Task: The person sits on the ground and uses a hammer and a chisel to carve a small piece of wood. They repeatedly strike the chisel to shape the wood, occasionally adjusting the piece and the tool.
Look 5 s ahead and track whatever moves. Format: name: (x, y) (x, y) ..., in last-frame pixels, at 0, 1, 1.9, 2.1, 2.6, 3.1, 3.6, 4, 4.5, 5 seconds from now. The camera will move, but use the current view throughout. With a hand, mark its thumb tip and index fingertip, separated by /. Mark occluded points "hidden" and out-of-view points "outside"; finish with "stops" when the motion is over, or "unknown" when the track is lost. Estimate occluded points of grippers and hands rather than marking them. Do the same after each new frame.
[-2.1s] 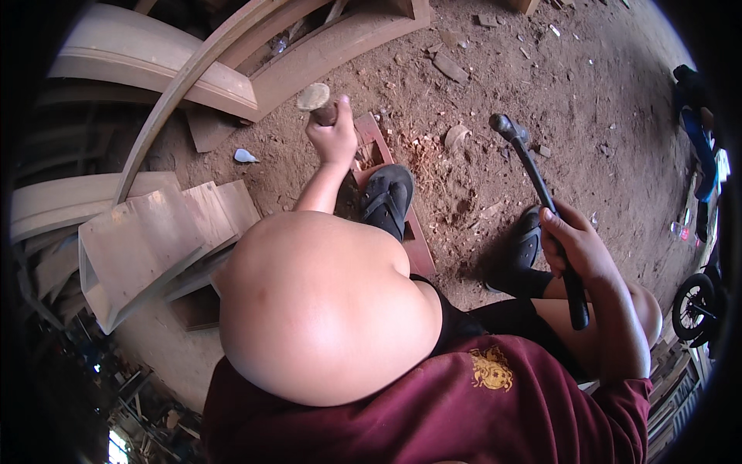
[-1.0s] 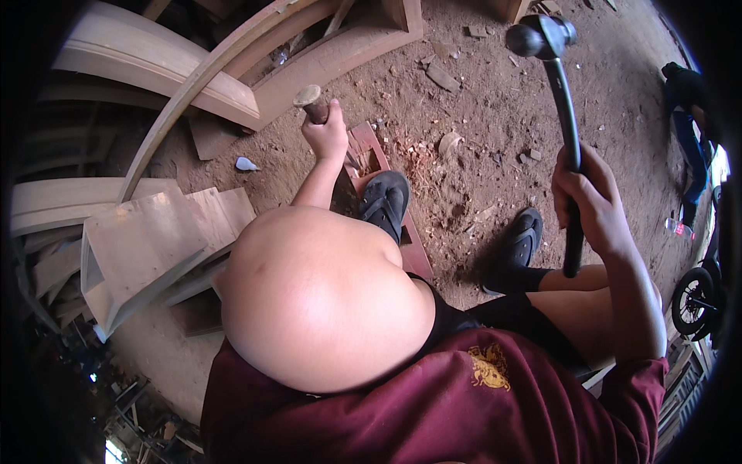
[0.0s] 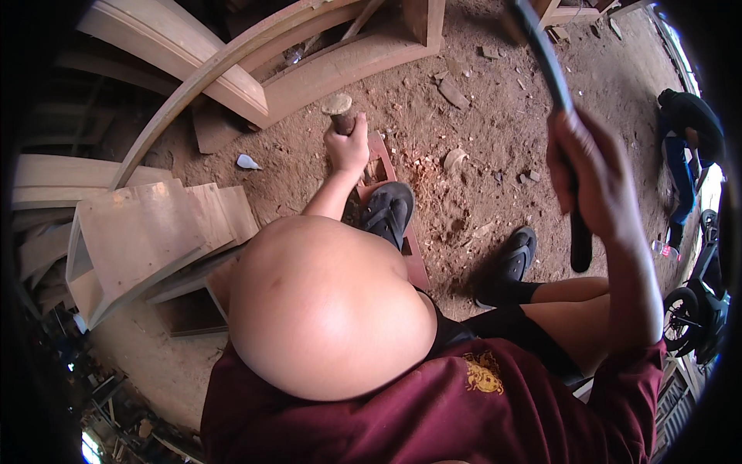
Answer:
ball-peen hammer with black handle: (561, 102) (559, 149) (487, 103) (415, 125) (475, 137) (474, 119) (496, 110) stops
wooden-handled chisel: (345, 130) (356, 138) (347, 128) (350, 127) (319, 126) (353, 145) (352, 139) (337, 138) (340, 134) (277, 65)
left hand: (360, 115)/(357, 128) (373, 121)/(368, 125) (363, 111)/(358, 124) (367, 114)/(362, 126) (323, 102)/(322, 122) (368, 127)/(367, 140) (373, 124)/(370, 139) (348, 118)/(346, 131) (353, 116)/(346, 134) (301, 23)/(308, 42)
right hand: (564, 107)/(551, 141) (514, 5)/(491, 61) (396, 7)/(411, 21) (389, 104)/(411, 108) (465, 130)/(459, 141) (465, 124)/(461, 141) (483, 114)/(481, 140) (479, 122)/(480, 145) (484, 117)/(486, 138) (492, 131)/(498, 145)

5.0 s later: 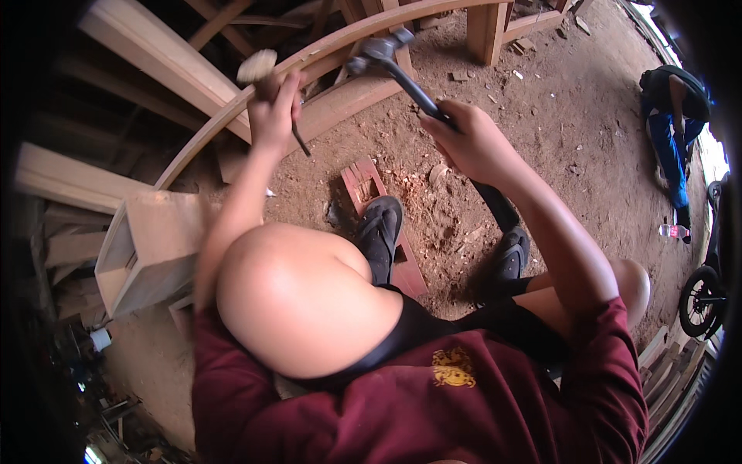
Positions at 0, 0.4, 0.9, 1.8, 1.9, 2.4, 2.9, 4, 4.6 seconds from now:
ball-peen hammer with black handle: (431, 110) (355, 109) (240, 131) (220, 133) (225, 136) (239, 110) (227, 111) (221, 132) (216, 142)
wooden-handled chisel: (278, 102) (187, 117) (192, 120) (166, 131) (169, 129) (184, 94) (195, 63) (175, 118) (162, 132)
reddish wood block with mortise holes: (384, 220) (384, 220) (384, 220) (417, 210) (430, 202) (411, 170) (406, 122) (414, 206) (390, 219)
left hand: (290, 72)/(298, 85) (264, 36)/(256, 44) (234, 107)/(210, 112) (196, 108)/(184, 116) (199, 111)/(187, 117) (213, 78)/(196, 98) (197, 79)/(186, 85) (196, 105)/(183, 117) (187, 121)/(175, 131)
right hand: (426, 124)/(438, 135) (344, 130)/(354, 125) (344, 259)/(331, 238) (418, 230)/(420, 196) (432, 213)/(440, 191) (410, 161)/(419, 175) (390, 102)/(408, 114) (396, 228)/(411, 191) (383, 249)/(382, 212)

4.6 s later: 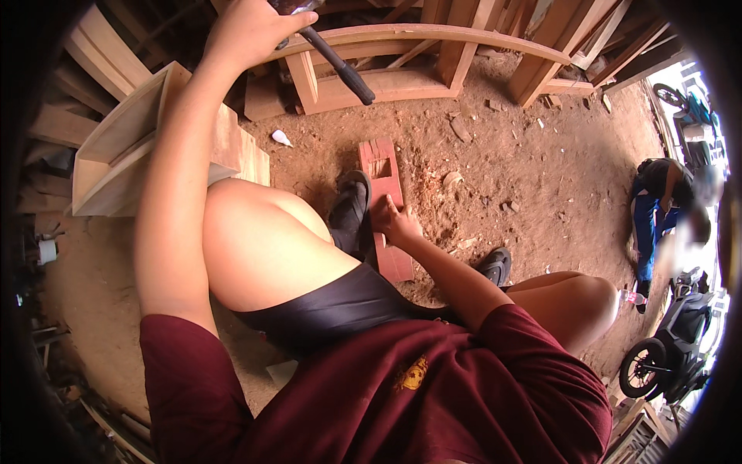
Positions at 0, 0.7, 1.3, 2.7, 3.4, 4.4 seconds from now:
ball-peen hammer with black handle: (326, 51) (525, 110) (451, 180) (415, 187) (474, 115) (417, 158)
wooden-handled chisel: (278, 12) (457, 20) (357, 72) (359, 143) (355, 161) (367, 165)
reddish wood block with mortise holes: (386, 209) (379, 196) stops
left hand: (315, 15)/(288, 20) (516, 43)/(502, 31) (374, 56)/(374, 62) (371, 131)/(369, 142) (367, 153)/(366, 158) (388, 153)/(384, 154)
right hand: (380, 232)/(389, 197) (504, 126)/(507, 138) (442, 192)/(445, 198) (403, 185)/(400, 190) (472, 114)/(452, 121) (422, 166)/(429, 167)

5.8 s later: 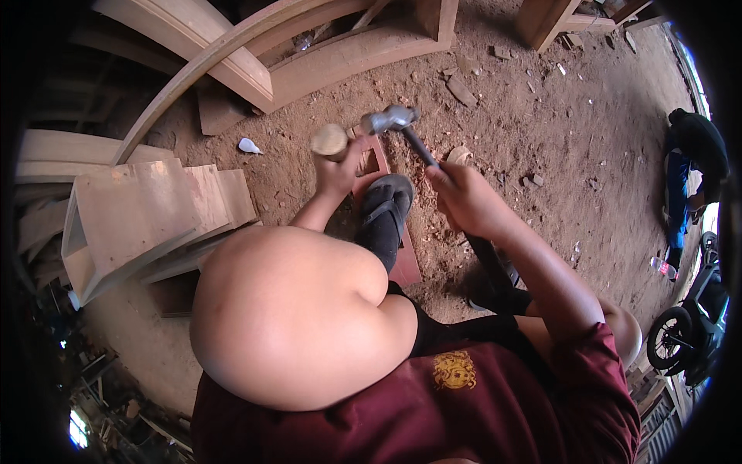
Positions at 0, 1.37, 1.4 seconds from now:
ball-peen hammer with black handle: (431, 165) (487, 103) (500, 93)
right hand: (429, 171)/(439, 192) (491, 97)/(477, 133) (507, 89)/(487, 126)

